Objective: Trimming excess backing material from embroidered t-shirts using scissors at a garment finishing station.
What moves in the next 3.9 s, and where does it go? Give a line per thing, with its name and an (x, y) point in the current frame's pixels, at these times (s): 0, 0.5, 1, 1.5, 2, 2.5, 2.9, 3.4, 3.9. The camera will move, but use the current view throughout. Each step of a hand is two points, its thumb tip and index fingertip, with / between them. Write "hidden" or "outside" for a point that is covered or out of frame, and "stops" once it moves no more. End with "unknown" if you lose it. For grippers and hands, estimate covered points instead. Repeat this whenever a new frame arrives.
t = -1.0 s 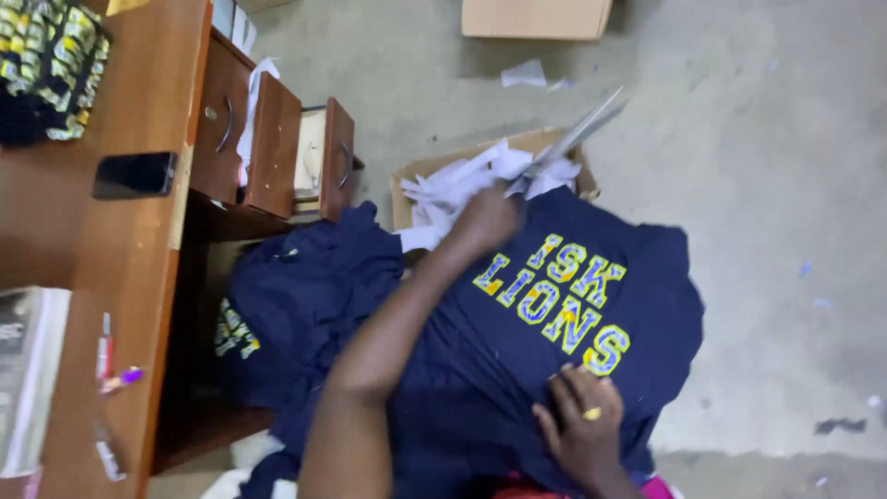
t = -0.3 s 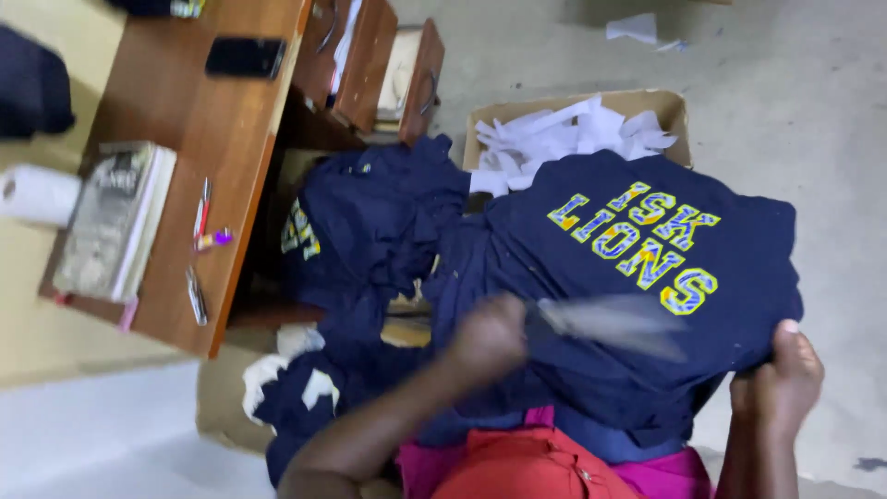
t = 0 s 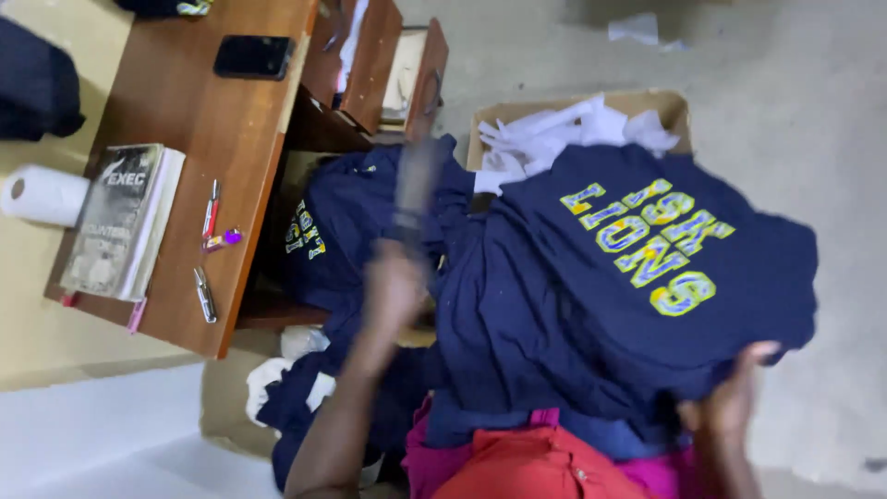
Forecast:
large scissors with dark handles: (412, 208) (583, 230) (522, 217) (573, 411) (533, 389) stops
navy ISK LIONS t-shirt: (617, 284) (614, 292) (620, 295) (616, 277) (611, 269) (629, 268) (632, 270) (626, 256) (620, 265)
left hand: (419, 270)/(419, 274) (525, 260)/(516, 247) (564, 255)/(561, 242) (535, 415)/(542, 385) (621, 419)/(642, 415) (695, 281)/(720, 247) (642, 228)/(634, 196) (616, 347)/(633, 355) (641, 390)/(679, 382)
right hand: (779, 343)/(750, 310) (688, 364)/(685, 351) (683, 370)/(677, 354) (764, 342)/(758, 325) (615, 374)/(607, 365) (610, 382)/(617, 388) (625, 356)/(631, 374) (610, 315)/(620, 265) (631, 258)/(617, 227)

